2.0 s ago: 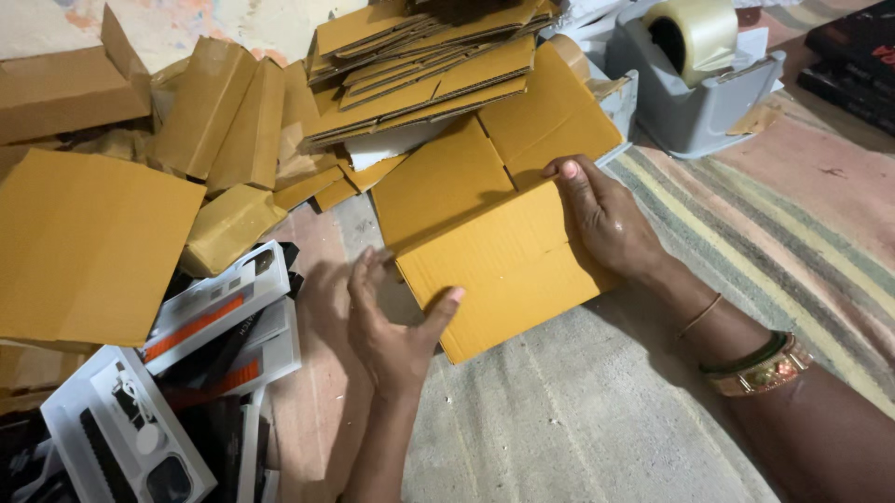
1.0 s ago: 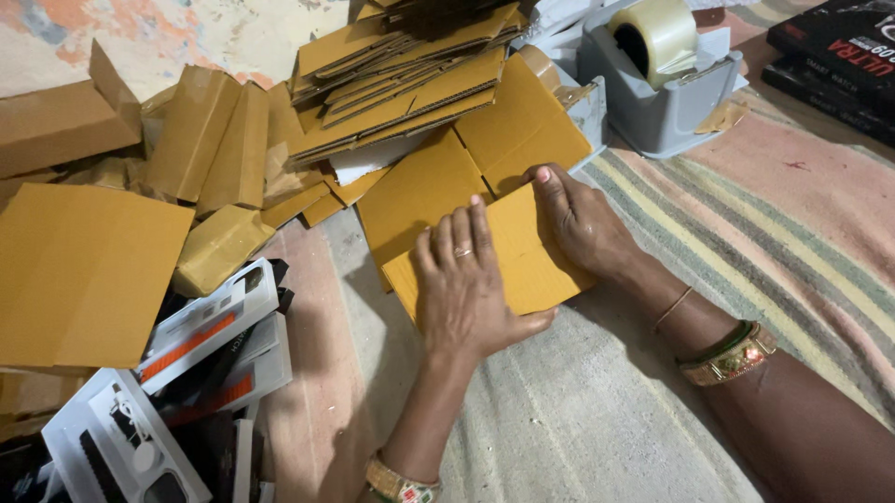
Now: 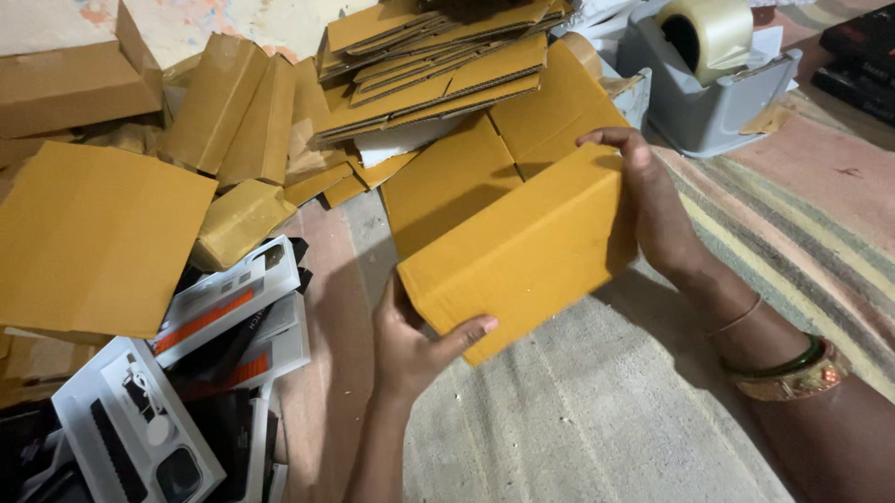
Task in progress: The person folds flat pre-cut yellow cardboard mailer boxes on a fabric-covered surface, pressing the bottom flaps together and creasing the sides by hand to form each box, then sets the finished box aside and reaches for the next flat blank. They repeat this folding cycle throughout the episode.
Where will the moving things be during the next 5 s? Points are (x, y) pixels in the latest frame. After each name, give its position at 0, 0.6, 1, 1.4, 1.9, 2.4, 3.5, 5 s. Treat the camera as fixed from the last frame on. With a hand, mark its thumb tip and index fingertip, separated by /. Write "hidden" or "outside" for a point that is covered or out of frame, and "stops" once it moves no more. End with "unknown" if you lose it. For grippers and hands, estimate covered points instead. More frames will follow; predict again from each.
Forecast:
yellow cardboard mailer box: (517, 251) (561, 277) (552, 269) (552, 265) (538, 263) (549, 264) (514, 264) (522, 266)
left hand: (491, 321)/(447, 264) (508, 338)/(511, 326) (552, 411)/(512, 296) (637, 300)/(545, 207) (651, 278)/(527, 166) (557, 353)/(440, 250) (469, 307)/(462, 270) (470, 305)/(466, 281)
right hand: (646, 144)/(580, 152) (606, 185)/(586, 171) (591, 191)/(570, 163) (584, 202)/(563, 162) (586, 198)/(564, 158) (583, 197)/(569, 160) (601, 194)/(576, 147) (594, 193)/(579, 150)

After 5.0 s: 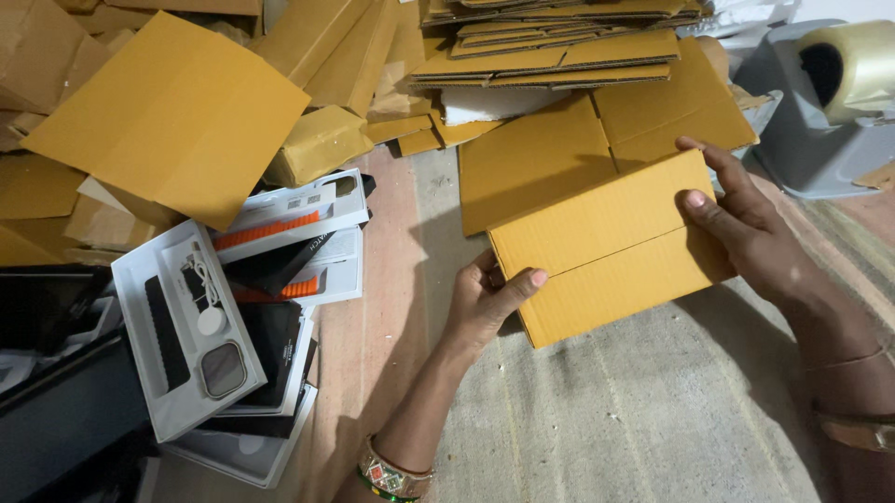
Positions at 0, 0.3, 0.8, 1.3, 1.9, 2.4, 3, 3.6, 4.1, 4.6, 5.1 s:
yellow cardboard mailer box: (613, 249) (602, 242) (593, 248) (649, 284) outside outside stops
yellow cardboard mailer box: (604, 131) (604, 131) (604, 131) (604, 131) (604, 131) (604, 131) (665, 164) (688, 165) (604, 213) (653, 221) (662, 228)
left hand: (537, 276)/(529, 255) (534, 271)/(509, 226) (513, 258)/(465, 215) (550, 285)/(537, 239) (392, 128)/(395, 132) (498, 222)/(483, 207) (483, 231)/(473, 220) (478, 212)/(472, 208) (464, 213)/(435, 176) (483, 205)/(478, 175) (520, 219)/(487, 175)
right hand: (698, 197)/(690, 151) (694, 185)/(690, 132) (681, 187)/(668, 145) (750, 162)/(684, 153) (709, 183)/(680, 158) (676, 205)/(683, 161) (814, 164)/(857, 136) (868, 180)/(868, 190) (789, 149)/(739, 129) (869, 146)/(817, 102) (803, 149)/(817, 117)

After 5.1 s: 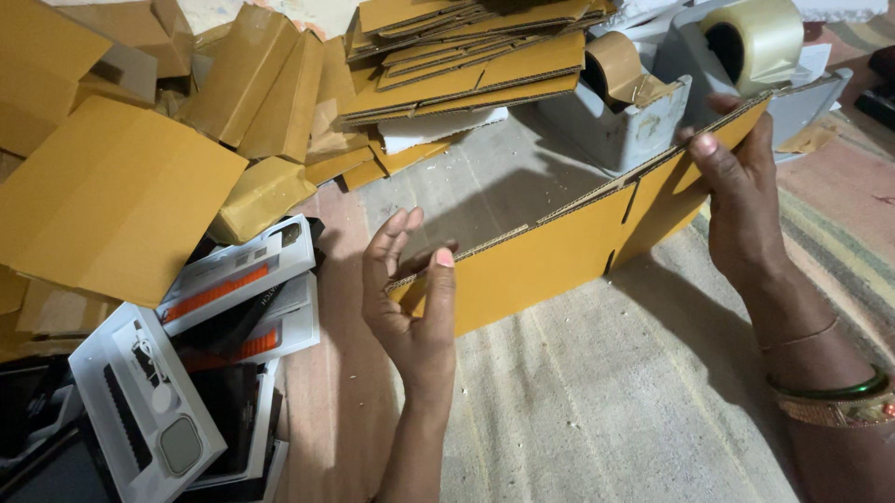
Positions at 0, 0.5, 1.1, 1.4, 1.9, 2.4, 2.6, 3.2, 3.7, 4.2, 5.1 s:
yellow cardboard mailer box: (587, 235) (587, 242) (581, 253) (581, 263) (580, 266) (564, 263) (532, 223) (553, 226) (576, 241) (579, 248) (577, 254)
left hand: (442, 253)/(403, 216) (464, 269)/(352, 239) (465, 270)/(315, 239) (453, 298)/(322, 246) (447, 302)/(455, 286) (437, 289)/(434, 279) (395, 267)/(388, 261) (456, 293)/(417, 227) (516, 317)/(441, 231) (510, 302)/(439, 207) (529, 315)/(532, 258)
right hand: (701, 142)/(717, 104) (723, 146)/(715, 104) (698, 167)/(755, 74) (727, 199)/(784, 67) (684, 198)/(708, 178) (539, 295)/(552, 271) (542, 299)/(580, 277) (613, 270)/(663, 255) (716, 212)/(726, 225) (827, 176)/(691, 158) (680, 263)/(619, 243)

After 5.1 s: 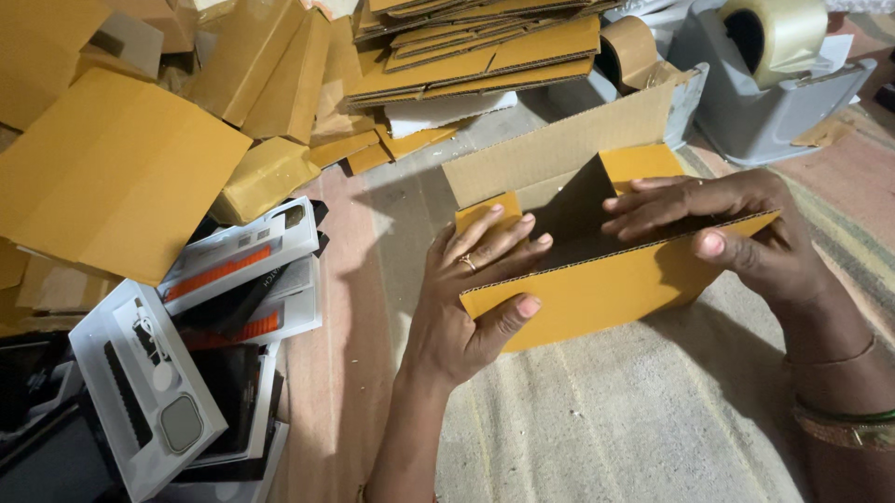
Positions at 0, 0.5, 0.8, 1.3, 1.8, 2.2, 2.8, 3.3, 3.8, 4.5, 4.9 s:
yellow cardboard mailer box: (594, 238) (574, 233) (568, 241) (584, 230) (591, 232) (609, 237) (623, 258) (608, 256) (604, 259) stops
left hand: (539, 302)/(542, 245) (545, 295)/(538, 263) (531, 287)/(524, 272) (533, 320)/(489, 266) (544, 295)/(506, 256) (503, 286)/(505, 247) (507, 298)/(518, 269) (472, 257)/(446, 227) (472, 253)/(447, 204) (464, 248)/(467, 225) (466, 249)/(467, 229)
right hand: (698, 251)/(632, 231) (686, 243)/(627, 230) (693, 226)/(643, 230) (837, 157)/(692, 197) (826, 123)/(724, 153) (657, 183)/(678, 100) (656, 212)/(657, 157) (710, 191)/(657, 189) (658, 221)/(640, 185) (663, 222)/(631, 194) (662, 210)/(625, 198)

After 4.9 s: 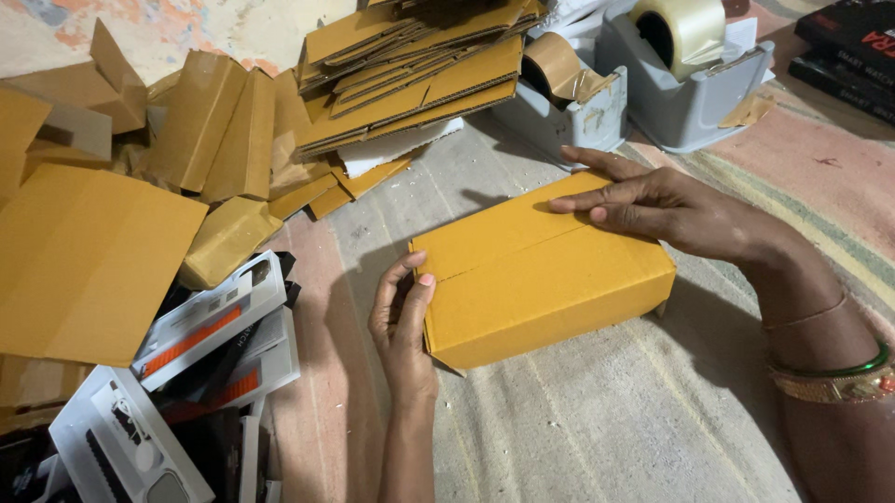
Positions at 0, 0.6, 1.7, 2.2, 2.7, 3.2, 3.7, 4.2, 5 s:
yellow cardboard mailer box: (541, 268) (542, 269) (544, 262) (545, 257) (545, 261) (541, 253) (522, 266) (541, 267) (546, 263)
left hand: (423, 279)/(422, 260) (415, 282)/(419, 253) (676, 306)/(531, 203) (617, 325)/(505, 197) (575, 339)/(445, 216) (535, 338)/(451, 214) (570, 346)/(448, 221) (451, 255)/(408, 214) (443, 274)/(459, 271)
right hand: (596, 214)/(563, 207) (594, 209)/(559, 204) (596, 219)/(559, 205) (591, 222)/(554, 192) (586, 234)/(554, 199) (492, 294)/(477, 228) (556, 243)/(570, 169) (600, 208)/(587, 164) (619, 214)/(617, 193)

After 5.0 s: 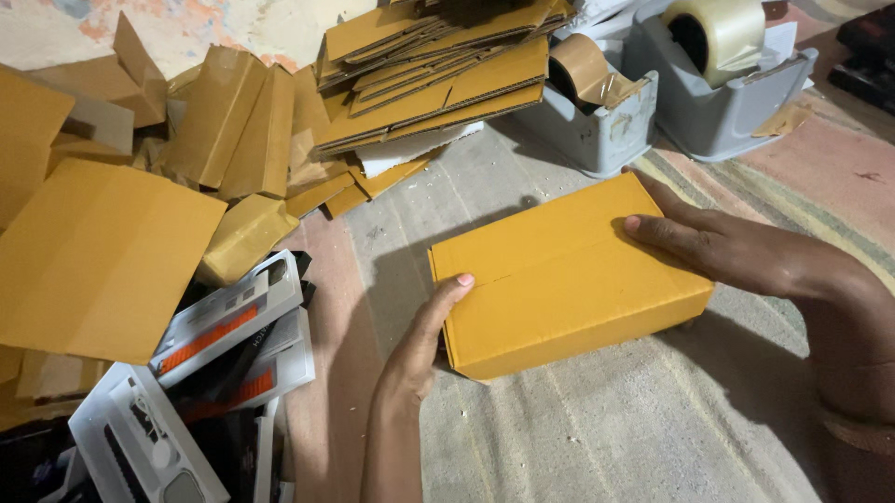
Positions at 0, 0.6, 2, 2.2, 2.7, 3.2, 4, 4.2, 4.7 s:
yellow cardboard mailer box: (571, 275) (555, 228) (576, 269) (575, 269) (573, 273) (576, 270) (569, 277) (565, 274) (579, 285)
left hand: (463, 282)/(477, 278) (526, 324)/(431, 241) (502, 318)/(468, 269) (492, 312)/(458, 254) (528, 309)/(474, 232) (551, 362)/(554, 311) (513, 307)/(431, 273) (519, 308)/(437, 263) (501, 302)/(494, 295)
right hand: (647, 225)/(643, 202) (651, 223)/(625, 130) (674, 206)/(668, 174) (669, 206)/(656, 176) (658, 211)/(634, 203) (667, 263)/(616, 234) (625, 227)/(621, 155) (619, 240)/(604, 135) (622, 231)/(603, 200)

